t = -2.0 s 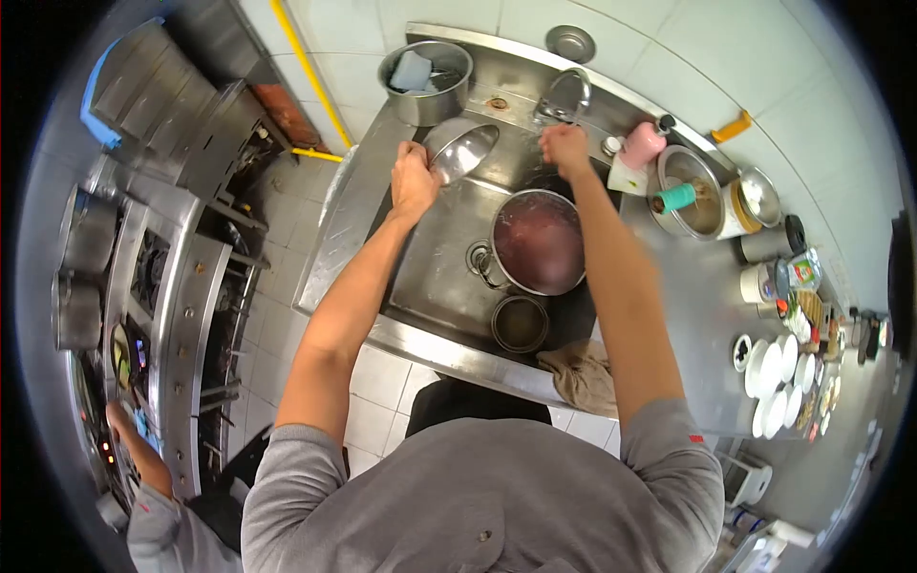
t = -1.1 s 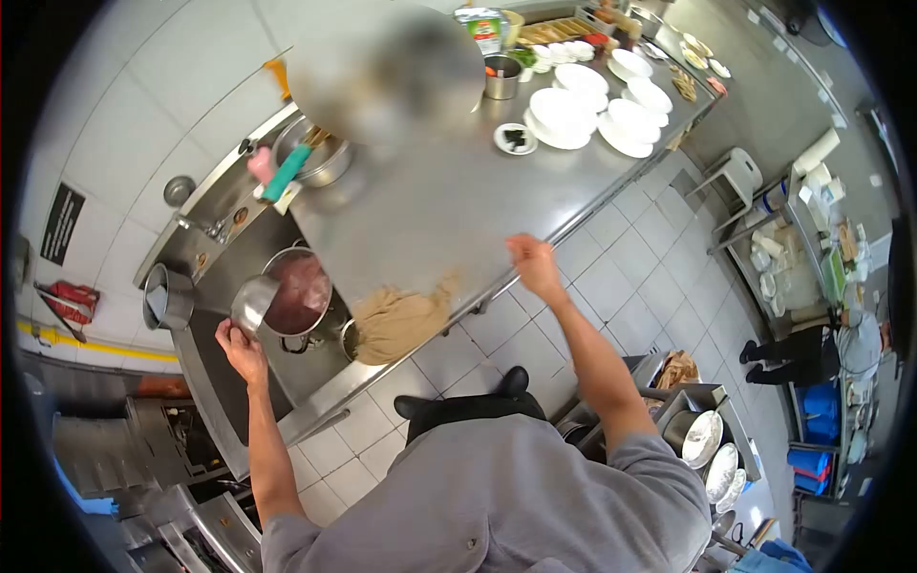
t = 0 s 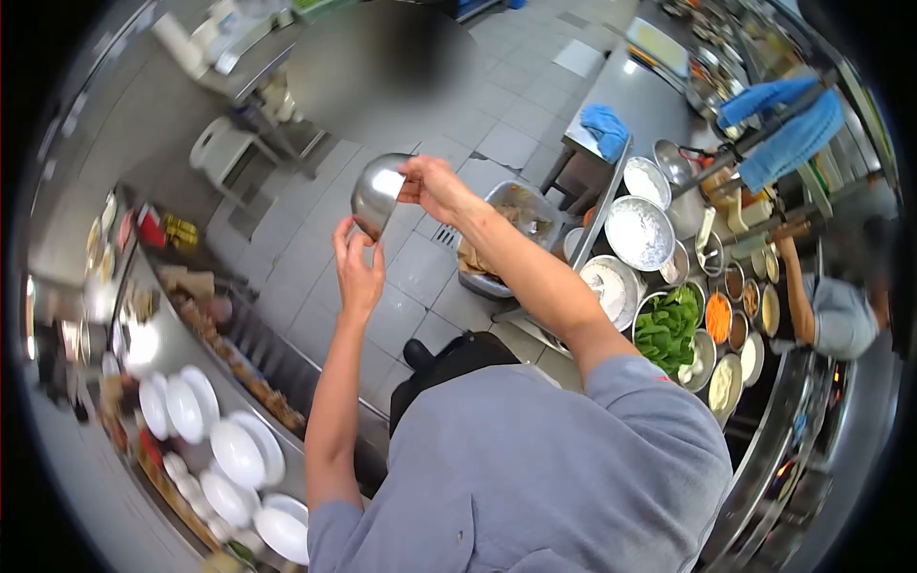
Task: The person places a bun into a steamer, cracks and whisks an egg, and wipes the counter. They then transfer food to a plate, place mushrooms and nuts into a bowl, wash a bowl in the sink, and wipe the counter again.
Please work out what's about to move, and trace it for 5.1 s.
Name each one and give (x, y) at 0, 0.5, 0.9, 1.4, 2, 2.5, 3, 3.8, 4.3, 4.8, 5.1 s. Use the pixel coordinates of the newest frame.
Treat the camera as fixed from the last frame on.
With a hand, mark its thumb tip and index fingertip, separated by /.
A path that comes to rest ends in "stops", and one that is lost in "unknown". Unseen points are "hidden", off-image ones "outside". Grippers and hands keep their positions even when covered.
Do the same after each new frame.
small steel mixing bowl: (381, 193) (459, 128) (523, 161) (530, 93) (581, 40) (581, 42) (597, 23) (568, 14) (550, 5) outside outside
blue wiping cloth: (605, 130) (605, 130) (605, 130) (605, 130) (605, 130) (611, 118) (580, 27) (622, 73) (630, 73) stops
left hand: (372, 239)/(369, 242) (316, 199)/(309, 201) (288, 250)/(284, 249) (381, 107)/(378, 109) (569, 35)/(567, 39) (568, 31)/(567, 33) (588, 14)/(588, 16) (557, 8)/(557, 10) outside outside outside
right hand: (402, 163)/(400, 165) (467, 134)/(465, 131) (527, 166)/(528, 166) (526, 100)/(530, 102) (566, 43)/(568, 38) (622, 110)/(629, 120) (580, 21)/(587, 25) (618, 70)/(628, 71) (640, 17)/(643, 17) outside (613, 17)/(615, 20)

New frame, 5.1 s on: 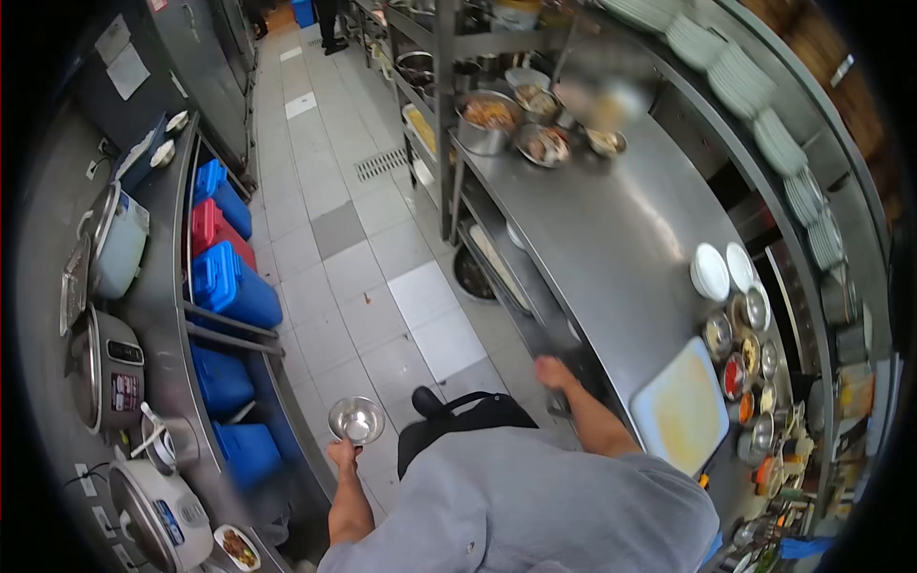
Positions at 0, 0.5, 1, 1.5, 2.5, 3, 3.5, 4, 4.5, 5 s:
small steel mixing bowl: (355, 421) (295, 267) (299, 166) (342, 106) (368, 82) (376, 67) (379, 52) (379, 43) (376, 50) (388, 98)
dark shiitake mushroom: hidden hidden hidden hidden hidden (437, 17) outside (378, 41) (379, 47) (382, 92)
shiitake mushroom with pale underside: hidden hidden hidden hidden hidden hidden hidden hidden outside (386, 97)
left hand: (346, 437)/(345, 441) (282, 283)/(279, 286) (284, 173)/(279, 174) (327, 102)/(323, 101) (353, 78)/(349, 77) (365, 61)/(360, 60) (371, 46)/(366, 45) (372, 38)/(367, 37) (369, 45)/(365, 44) (384, 87)/(380, 86)
right hand: (537, 371)/(538, 366) (493, 346)/(491, 344) (388, 32)/(390, 27) (464, 6)/outside outside (439, 16)/(444, 14) outside (427, 15)/(433, 11) outside (389, 91)/(392, 95)

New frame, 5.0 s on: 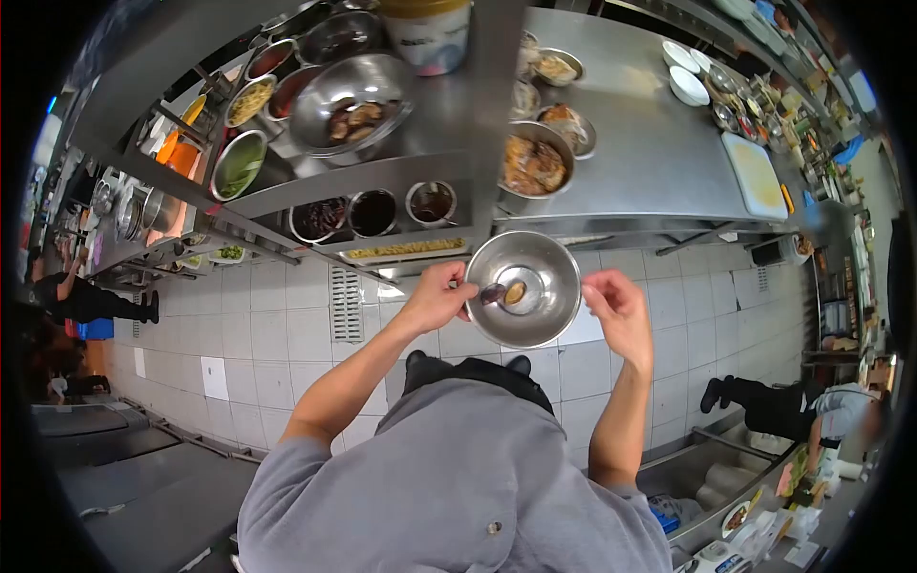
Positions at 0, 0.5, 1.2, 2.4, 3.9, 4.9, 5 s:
small steel mixing bowl: (523, 289) (682, 295) (801, 270) (848, 246) (843, 177) (832, 162) (831, 161)
dark shiitake mushroom: (491, 295) (673, 300) (796, 266) (846, 244) (844, 180) (832, 163) (831, 162)
shiitake mushroom with pale underside: (514, 292) (680, 308) (798, 272) (847, 247) (844, 179) (830, 160) (829, 159)
left hand: (475, 288)/(466, 293) (662, 290)/(659, 291) (794, 256)/(791, 251) (844, 240)/(843, 239) (845, 182)/(846, 184) (838, 169)/(837, 169) (837, 167)/(836, 168)
right hand: (584, 289)/(586, 287) (731, 377)/(730, 379) (681, 412)/(678, 415) (802, 340)/(801, 345) (830, 214)/(830, 216) (802, 126)/(801, 127) (801, 127)/(800, 128)

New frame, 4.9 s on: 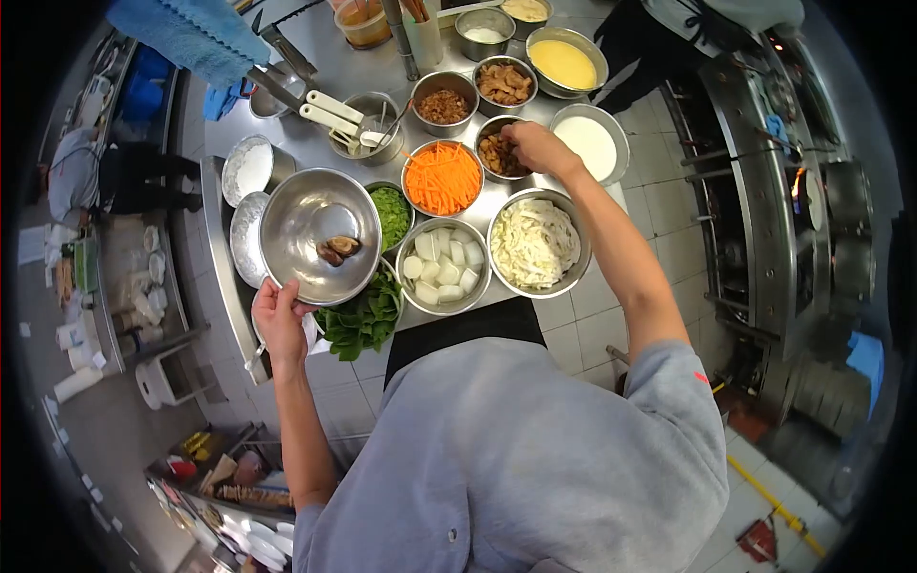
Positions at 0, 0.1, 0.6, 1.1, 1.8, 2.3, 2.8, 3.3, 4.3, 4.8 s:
small steel mixing bowl: (321, 236) (330, 234) (369, 229) (388, 213) (420, 186) (404, 200) (418, 196) (431, 185) (408, 202) (406, 200)
dark shiitake mushroom: (330, 254) (339, 252) (376, 246) (390, 233) (412, 210) (401, 223) (411, 218) (424, 209) (405, 226) (402, 224)
shiitake mushroom with pale underside: (344, 246) (353, 245) (391, 238) (406, 226) (430, 206) (418, 215) (429, 213) (443, 203) (421, 218) (418, 215)
golden-brown nut: hidden hidden hidden hidden (417, 195) (411, 183) (424, 180) (435, 171) (415, 187) (411, 185)
golden-brown nut: hidden hidden hidden hidden hidden hidden hidden (447, 162) (426, 207) (423, 204)
left hand: (291, 278)/(293, 279) (301, 277)/(303, 277) (338, 272)/(339, 283) (352, 255)/(354, 261) (380, 218)/(375, 231) (367, 234)/(368, 243) (379, 227)/(375, 240) (392, 218)/(389, 228) (373, 237)/(371, 246) (370, 236)/(371, 239)
right hand: (521, 148)/(507, 139) (513, 146)/(504, 140) (522, 160)/(518, 155) (520, 177)/(511, 147) (494, 117)/(497, 112) (516, 162)/(513, 163) (521, 160)/(518, 153) (499, 124)/(495, 126) (496, 173)/(493, 171) (490, 132)/(494, 142)

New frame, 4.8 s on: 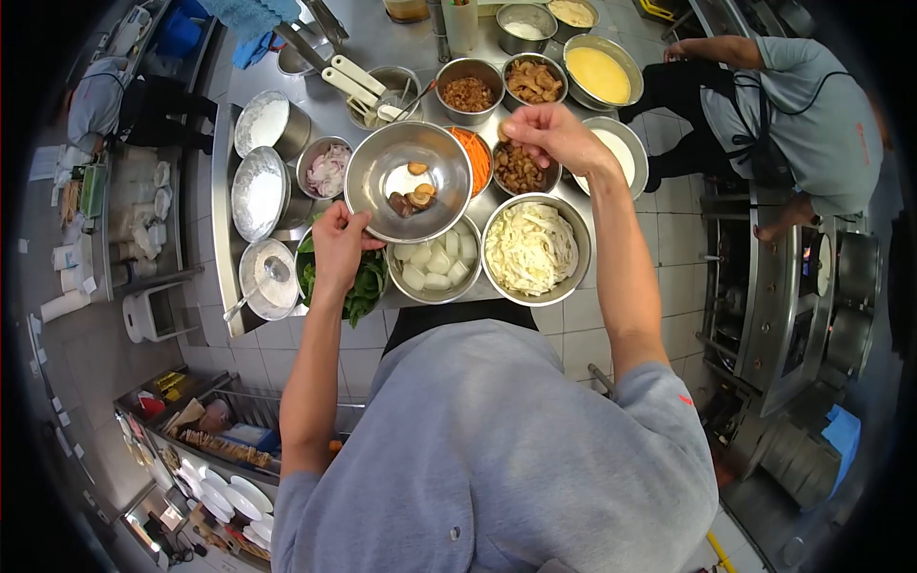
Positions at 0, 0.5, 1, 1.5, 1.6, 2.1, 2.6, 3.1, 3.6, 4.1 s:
small steel mixing bowl: (408, 182) (407, 185) (404, 188) (415, 183) (411, 185) (411, 184) (424, 177) (415, 193) (401, 212) (376, 237)
dark shiitake mushroom: (400, 205) (399, 208) (397, 210) (408, 208) (406, 208) (407, 208) (419, 200) (411, 217) (402, 234) (376, 257)
shiitake mushroom with pale underside: (418, 199) (418, 204) (415, 204) (426, 202) (423, 203) (424, 203) (436, 196) (428, 211) (418, 228) (393, 249)
golden-brown nut: (417, 168) (416, 172) (411, 172) (423, 169) (421, 171) (420, 171) (434, 164) (423, 179) (410, 195) (381, 216)
golden-brown nut: (426, 189) (425, 194) (421, 194) (433, 191) (430, 193) (430, 192) (443, 186) (434, 199) (423, 214) (396, 234)
golden-brown nut: (504, 132) (400, 185) (396, 187) (407, 183) (405, 184) (405, 185) (419, 177) (409, 191) (396, 207) (367, 232)
golden-brown nut: hidden hidden (521, 140) (440, 182) (438, 183) (437, 183) (450, 177) (442, 189) (428, 203) (401, 224)
golden-brown nut: hidden hidden hidden hidden hidden hidden (504, 122) (421, 194) (408, 211) (381, 234)
left hand: (366, 211)/(367, 214) (365, 214)/(362, 223) (363, 219)/(360, 226) (375, 213)/(371, 222) (372, 215)/(368, 224) (372, 216)/(370, 225) (384, 208)/(378, 220) (376, 229)/(373, 239) (367, 249)/(366, 260) (344, 276)/(342, 290)
right hand: (506, 128)/(509, 139) (506, 167)/(516, 157) (515, 136)/(516, 145) (510, 165)/(503, 157) (508, 173)/(502, 162) (501, 171)/(503, 169) (502, 127)/(506, 128) (531, 164)/(521, 151) (530, 170)/(527, 162) (525, 156)/(529, 152)

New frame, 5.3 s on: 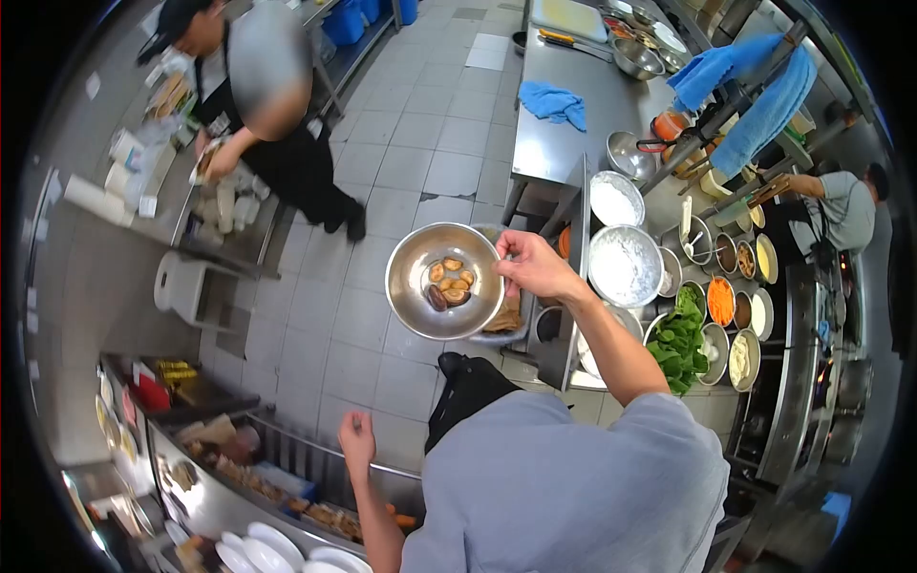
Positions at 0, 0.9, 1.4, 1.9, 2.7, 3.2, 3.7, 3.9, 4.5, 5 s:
small steel mixing bowl: (446, 281) (533, 90) (589, 60) (660, 64) (678, 87) stops
blue wiping cloth: (553, 105) (553, 105) (553, 105) (553, 105) (553, 105) (550, 116) (552, 92) (545, 118) (537, 149) (537, 149)
left hand: (364, 413)/(363, 418) (282, 253)/(283, 258) (330, 187)/(329, 191) (376, 82)/(376, 85) (429, 33)/(430, 34) (450, 32)/(449, 33) (460, 34)/(459, 35) (457, 37)/(456, 38) (474, 53)/(471, 56) (444, 63)/(442, 65)
right hand: (496, 265)/(504, 262) (537, 108)/(537, 110) (585, 72)/(584, 71) (649, 69)/(648, 70) (677, 89)/(677, 92) (561, 80)/(574, 81) (539, 55)/(550, 54) (544, 73)/(551, 73) (666, 73)/(673, 79) (711, 109)/(711, 113)

